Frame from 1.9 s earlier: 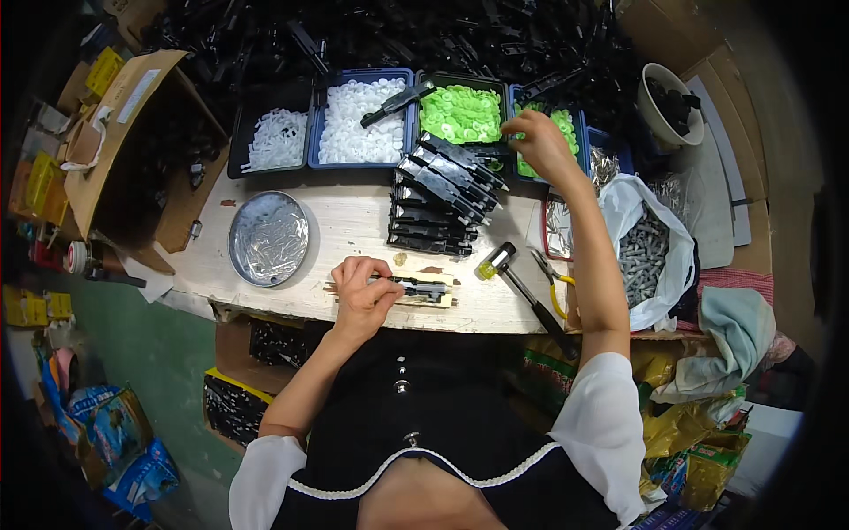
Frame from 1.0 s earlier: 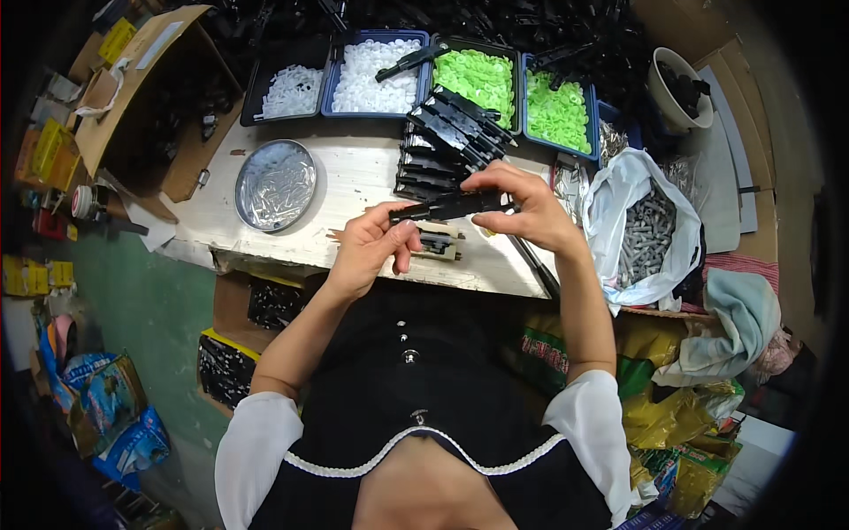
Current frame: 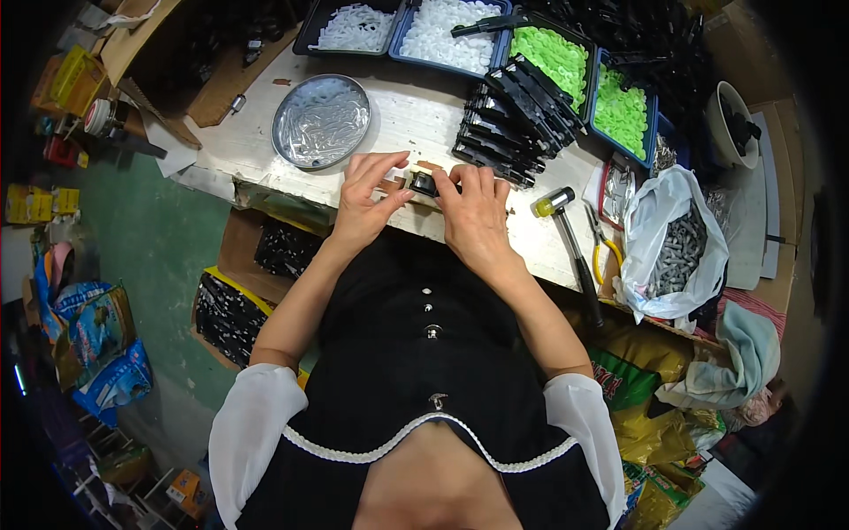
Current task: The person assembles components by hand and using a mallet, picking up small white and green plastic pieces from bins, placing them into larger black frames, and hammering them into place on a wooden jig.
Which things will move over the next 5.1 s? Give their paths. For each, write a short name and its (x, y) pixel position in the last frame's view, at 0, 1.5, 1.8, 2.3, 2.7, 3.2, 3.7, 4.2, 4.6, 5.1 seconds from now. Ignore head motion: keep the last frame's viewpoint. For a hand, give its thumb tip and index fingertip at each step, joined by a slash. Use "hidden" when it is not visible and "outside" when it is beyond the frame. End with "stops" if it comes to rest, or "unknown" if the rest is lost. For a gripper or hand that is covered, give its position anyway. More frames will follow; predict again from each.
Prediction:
yellow-faced mallet with black handle: (573, 248) (513, 223) (512, 218) (506, 184) (511, 153) (494, 184) (561, 236) (567, 250) stops
black plastic cover shell: (439, 187) (468, 196) (470, 198) (457, 195) (460, 196) (455, 194) (489, 148) (556, 107) (559, 92) (559, 92)
black plastic frame with fitted gears: (434, 192) (434, 192) (434, 192) (434, 192) (434, 192) (434, 192) (490, 152) (557, 111) (557, 96) (557, 96)
left hand: (408, 191)/(405, 154) (428, 193)/(463, 193) (434, 193)/(463, 190) (422, 190)/(447, 155) (447, 227)/(461, 212) (454, 240)/(473, 228) (486, 156)/(511, 145) (548, 101)/(574, 101) (455, 66)/(460, 35) (228, 125)/(223, 120)
right hand: (456, 204)/(441, 175) (522, 227)/(528, 222) (514, 224)/(523, 222) (499, 192)/(503, 192) (496, 157)/(499, 157) (493, 183)/(499, 183) (564, 230)/(569, 221) (617, 191)/(617, 185) (531, 25)/(522, 23) outside

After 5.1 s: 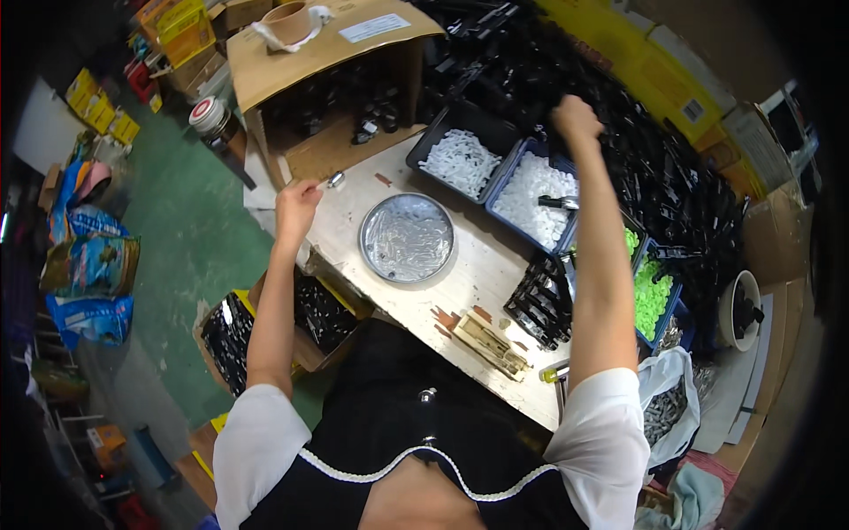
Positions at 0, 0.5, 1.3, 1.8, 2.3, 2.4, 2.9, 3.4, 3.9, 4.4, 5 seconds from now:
open black plastic frame: (560, 109) (552, 271) (495, 349) stops
small silver motor: (336, 179) (319, 180) (478, 328) stops
small white plastic gear: hidden hidden hidden hidden hidden hidden hidden hidden hidden (548, 162) (510, 217)
left hand: (320, 191)/(317, 182) (333, 179)/(328, 175) (479, 316)/(479, 311) (474, 314)/(471, 310) (472, 312)/(469, 311) (472, 315)/(470, 314) (509, 216)/(506, 207) (525, 175)/(528, 166) (521, 166)/(521, 163) (547, 167)/(549, 161) (503, 215)/(507, 206)
right hand: (561, 109)/(568, 107) (559, 266)/(554, 236) (508, 352)/(520, 338) (506, 354)/(515, 345) (505, 352)/(507, 344) (505, 352)/(507, 345) (627, 356)/(629, 349) (620, 358)/(625, 344) (636, 354)/(636, 351) (665, 333)/(664, 334) (670, 337)/(671, 334)

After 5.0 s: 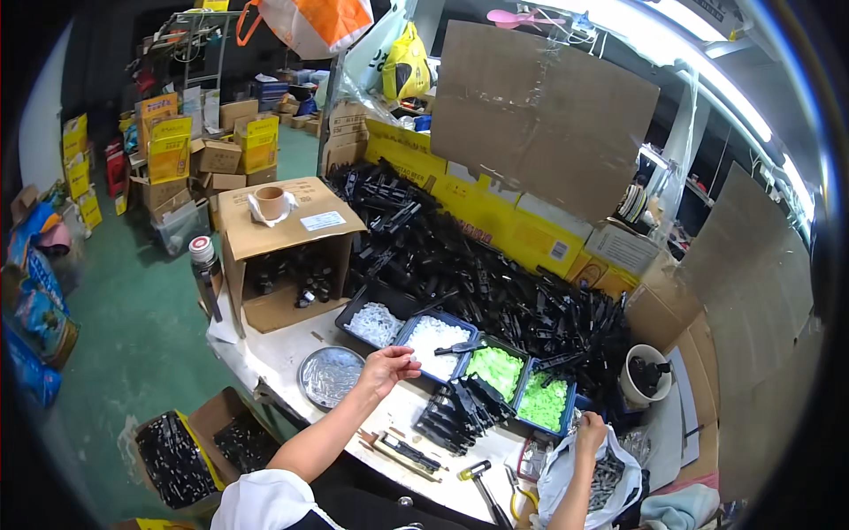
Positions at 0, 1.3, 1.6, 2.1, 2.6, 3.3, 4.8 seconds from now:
small white plastic gear: (413, 358) (445, 451) (444, 451) (451, 450) (444, 459) (460, 481) hidden
left hand: (407, 357)/(410, 351) (439, 449)/(447, 446) (439, 451)/(446, 449) (446, 450)/(454, 446) (440, 463)/(444, 456) (429, 477)/(436, 467) (472, 408)/(472, 374)
right hand: (582, 420)/(583, 417) (451, 445)/(452, 448) (451, 442)/(452, 444) (459, 440)/(460, 442) (448, 454)/(449, 455) (449, 481)/(451, 477) (492, 458)/(493, 460)

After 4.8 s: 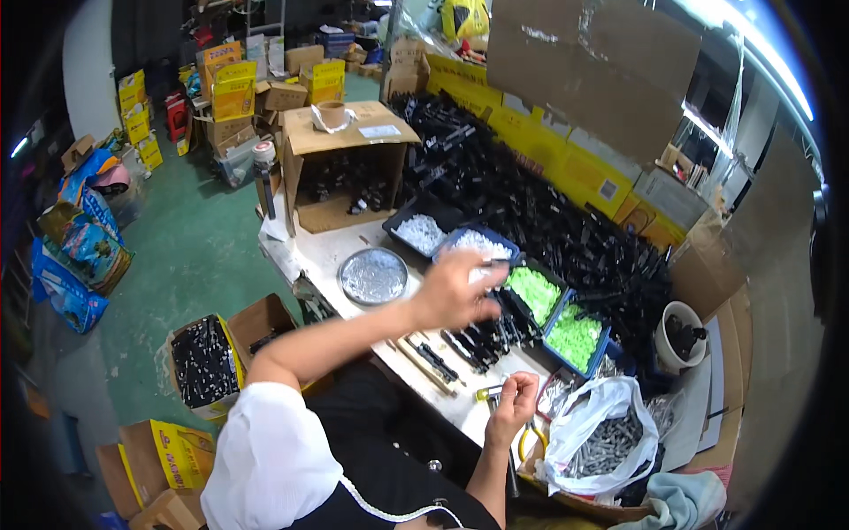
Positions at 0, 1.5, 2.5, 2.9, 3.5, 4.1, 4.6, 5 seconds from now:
small white plastic gear: hidden hidden hidden hidden hidden (486, 378) (473, 374) (463, 370)
left hand: (497, 310)/(502, 271) (473, 187)/(480, 130) (464, 302)/(467, 295) (421, 313)/(422, 309) (417, 311)/(418, 308) (333, 240)/(333, 239) (372, 214)/(374, 213) (352, 251)/(352, 248)
right hand: (509, 378)/(510, 382) (472, 362)/(475, 367) (677, 306)/(665, 305) (703, 389)/(707, 371) (668, 386)/(693, 387) (492, 372)/(494, 372) (463, 387)/(465, 390) (445, 381)/(448, 386)

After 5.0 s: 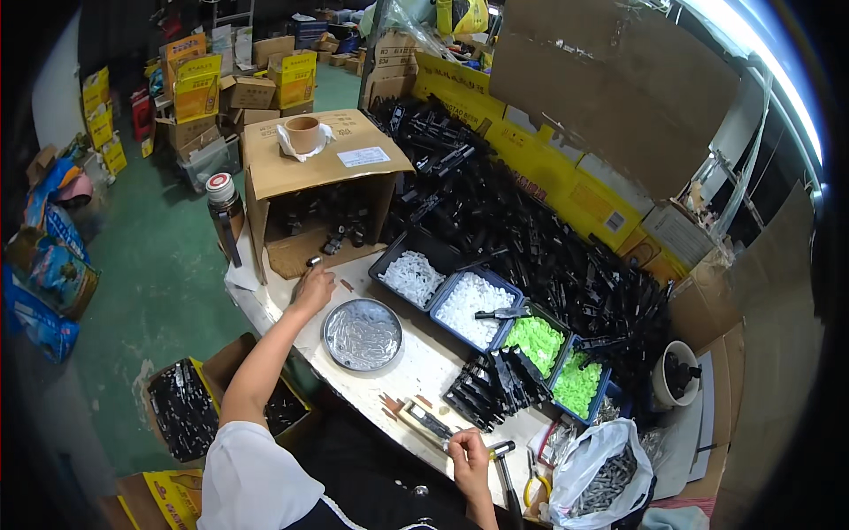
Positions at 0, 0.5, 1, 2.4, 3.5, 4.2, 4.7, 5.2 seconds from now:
open black plastic frame: (431, 423) (431, 423) (430, 412) (456, 422) stops
small silver motor: (313, 262) (318, 278) (325, 297) stops
left hand: (332, 285)/(332, 280) (319, 285)/(316, 278) (387, 353)/(392, 346) (421, 410)/(420, 401) (508, 310)/(511, 311) (525, 353)/(529, 350) (467, 396)/(470, 390) (464, 393)/(470, 391)
right hand: (451, 441)/(454, 445) (463, 424)/(464, 424) (436, 412)/(437, 410) (467, 432)/(474, 428) (526, 441)/(532, 439) (538, 419)/(538, 417) (488, 390)/(484, 389) (477, 394)/(477, 386)

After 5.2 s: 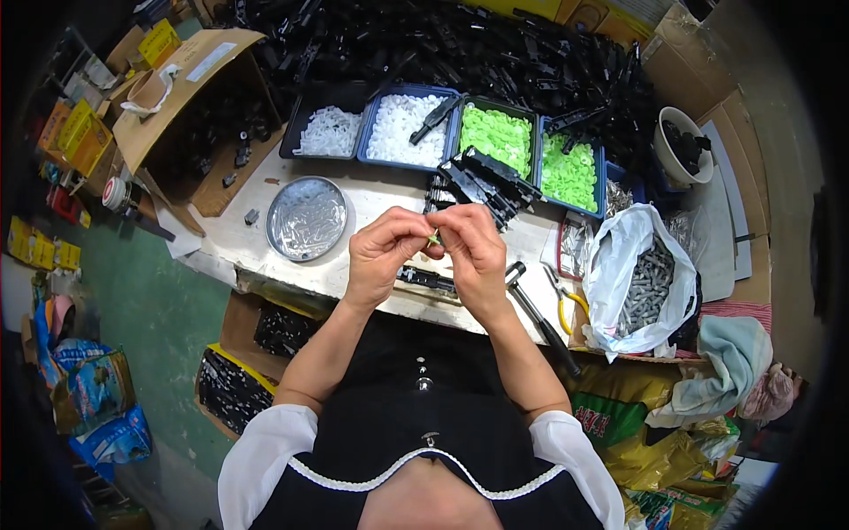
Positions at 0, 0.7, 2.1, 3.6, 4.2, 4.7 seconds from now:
small green plastic gear: (434, 237) (419, 274) hidden hidden hidden hidden
small green plastic gear: hidden hidden hidden hidden (504, 185) (464, 230)
thin metal axle pin: hidden hidden hidden hidden (564, 229) (479, 222)
left hand: (424, 238)/(430, 233) (411, 283)/(415, 264) (554, 174)/(555, 170) (571, 139)/(563, 148) (496, 177)/(510, 172) (453, 230)/(456, 222)
right hand: (442, 232)/(435, 223) (430, 282)/(428, 279) (570, 270)/(571, 263) (573, 258)/(572, 257) (569, 228)/(567, 222) (496, 216)/(487, 213)

